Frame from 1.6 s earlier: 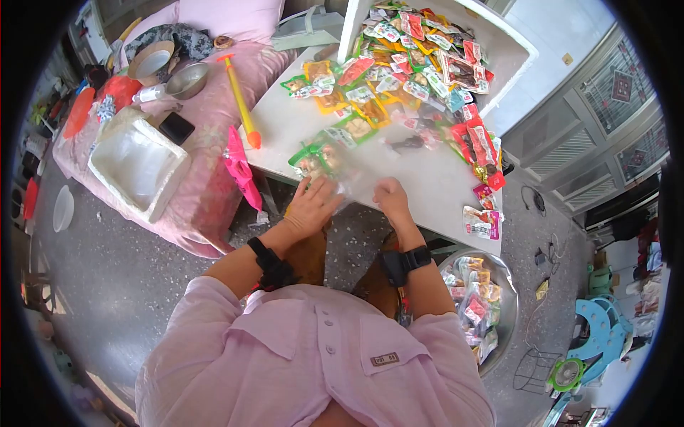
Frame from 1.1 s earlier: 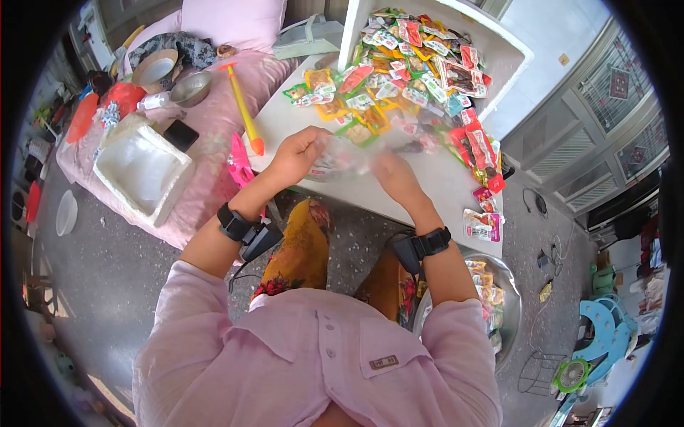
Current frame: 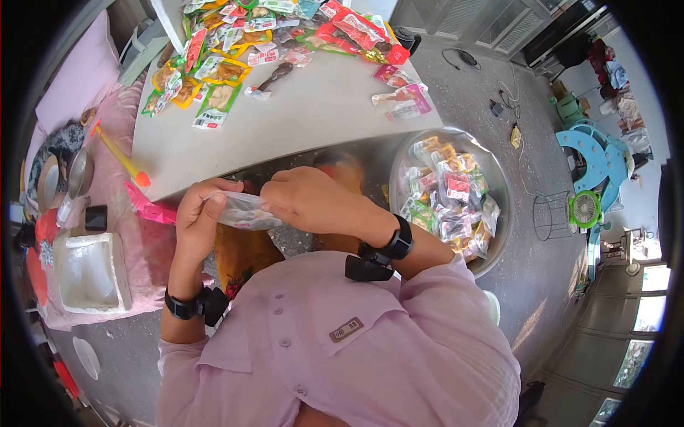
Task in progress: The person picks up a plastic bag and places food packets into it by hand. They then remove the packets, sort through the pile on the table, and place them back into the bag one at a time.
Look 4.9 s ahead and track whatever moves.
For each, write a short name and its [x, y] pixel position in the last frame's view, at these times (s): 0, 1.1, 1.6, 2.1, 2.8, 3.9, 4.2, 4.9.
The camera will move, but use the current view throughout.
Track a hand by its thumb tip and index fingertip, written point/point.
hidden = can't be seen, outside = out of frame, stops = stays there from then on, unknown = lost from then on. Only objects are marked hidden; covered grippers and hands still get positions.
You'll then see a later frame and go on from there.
clear plastic bag of green packets: [246, 211] [437, 208] [411, 206] [404, 197] stops
clear zip plastic bag: hidden hidden hidden hidden [87, 272] [190, 181] stops
left hand: [221, 199]/[227, 194] [230, 211]/[229, 205] [225, 214]/[224, 207] [101, 263]/[87, 260] [97, 280]/[99, 282] [226, 181]/[218, 175] [228, 181]/[223, 179] [229, 186]/[224, 185]
right hand: [271, 211]/[272, 201] [450, 195]/[451, 196] [423, 195]/[421, 192] [315, 166]/[313, 159] [310, 172]/[307, 167] [222, 160]/[221, 165] [228, 166]/[225, 171] [231, 173]/[227, 179]

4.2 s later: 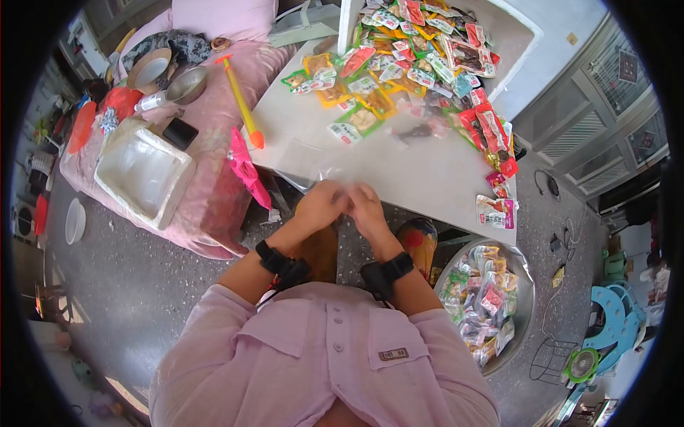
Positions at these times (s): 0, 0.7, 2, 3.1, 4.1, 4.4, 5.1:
clear zip plastic bag: [312, 168] [313, 171] [319, 195] [302, 138] [303, 144] [307, 147] [328, 147]
green food packet with white label: [356, 124] [356, 124] [356, 124] [355, 121] [389, 162] [379, 169] [347, 164]
left hand: [344, 197]/[339, 192] [345, 202]/[339, 198] [325, 202]/[326, 206] [321, 167]/[321, 157] [339, 164]/[337, 161] [343, 165]/[342, 164] [351, 170]/[350, 169]
right hand: [352, 186]/[345, 188] [351, 193]/[344, 196] [348, 208]/[343, 211] [351, 149]/[359, 145] [411, 175]/[407, 166] [403, 178]/[399, 169] [369, 171]/[369, 165]

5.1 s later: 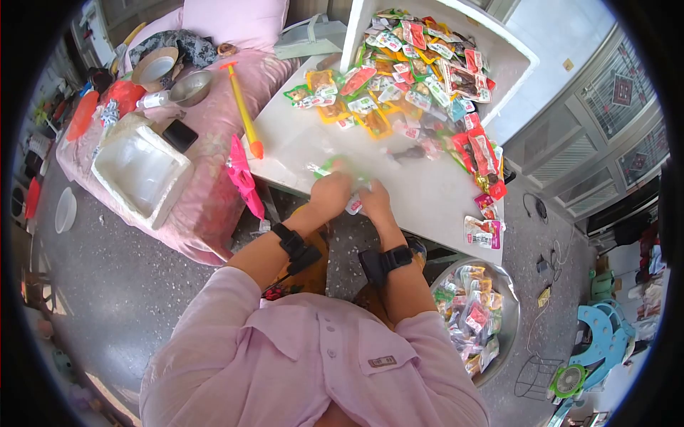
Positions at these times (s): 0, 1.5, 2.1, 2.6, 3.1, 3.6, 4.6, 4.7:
green food packet with white label: [342, 180] [317, 151] [314, 149] [316, 152] [318, 154] [318, 157] hidden hidden
yellow food packet: [371, 117] [353, 126] [364, 140] [374, 155] stops
green food packet with white label: hidden [362, 109] [361, 109] [373, 140] [388, 180] [351, 173] [319, 162] [319, 160]
right hand: [363, 188]/[363, 183] [373, 146]/[370, 134] [336, 123]/[349, 109] [384, 118]/[384, 113] [409, 190]/[407, 181] [366, 186]/[366, 179] [439, 162]/[442, 158] [448, 162]/[452, 156]

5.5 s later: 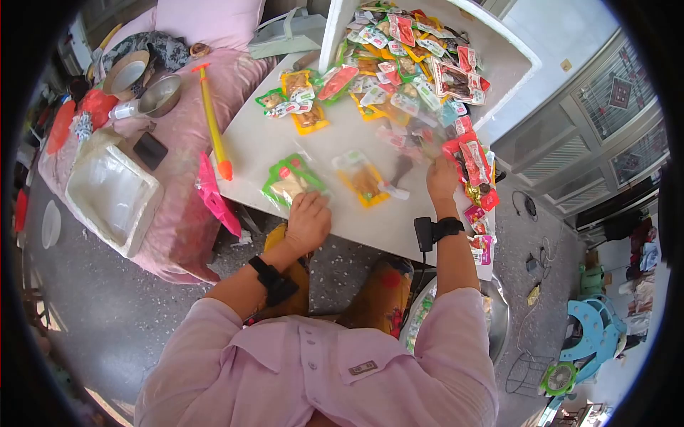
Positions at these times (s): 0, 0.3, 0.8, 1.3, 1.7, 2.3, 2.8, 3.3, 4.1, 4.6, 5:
clear zip plastic bag: [295, 184] [293, 186] [292, 188] [293, 190] [291, 190] [294, 197] [297, 197] [296, 195] [297, 199] [299, 185] [308, 219]
green food packet with white label: [293, 183] [291, 186] [291, 188] [289, 188] [288, 189] [289, 196] [293, 193] hidden hidden hidden hidden
green food packet with white label: [432, 145] [382, 182] [375, 171] [374, 166] [381, 190] [336, 232] [328, 233] [295, 194] [293, 194] [295, 182] [303, 223]
green food packet with white label: hidden [419, 204] [397, 229] stops
left hand: [326, 219]/[326, 215] [325, 220]/[326, 216] [323, 222]/[325, 217] [320, 222]/[319, 218] [320, 213]/[318, 211] [324, 225]/[328, 215] [320, 231]/[320, 224] [317, 230]/[315, 226] [301, 249]/[307, 232] [268, 194]/[267, 192] [278, 196]/[282, 192]
right hand: [435, 165]/[436, 163] [389, 206]/[392, 194] [365, 195]/[370, 179] [380, 179]/[380, 173] [394, 173]/[390, 175] [343, 205]/[339, 205] [337, 244]/[342, 227] [329, 221]/[330, 214] [342, 211]/[342, 202] [345, 155]/[340, 152] [367, 210]/[369, 204]

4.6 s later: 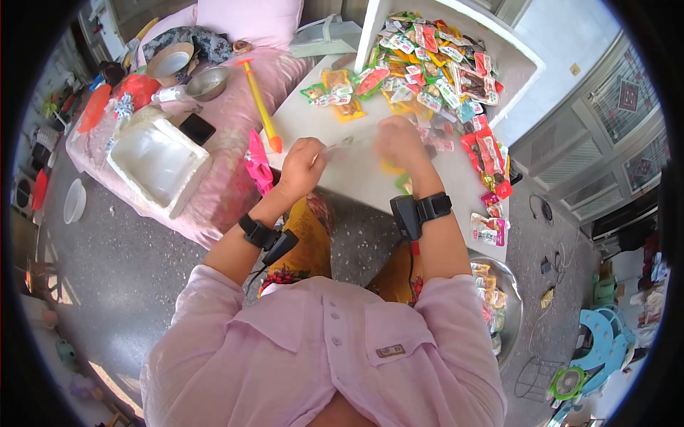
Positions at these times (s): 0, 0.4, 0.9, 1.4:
clear zip plastic bag: [347, 149] [356, 171] [362, 210] [394, 254]
green food packet with white label: [344, 147] [352, 174] [361, 215] [397, 261]
left hand: [323, 154]/[322, 152] [336, 149]/[338, 147] [345, 190]/[348, 187] [341, 219]/[344, 218]
right hand: [383, 129]/[379, 128] [401, 168]/[402, 165] [396, 217]/[397, 204] [414, 262]/[416, 261]

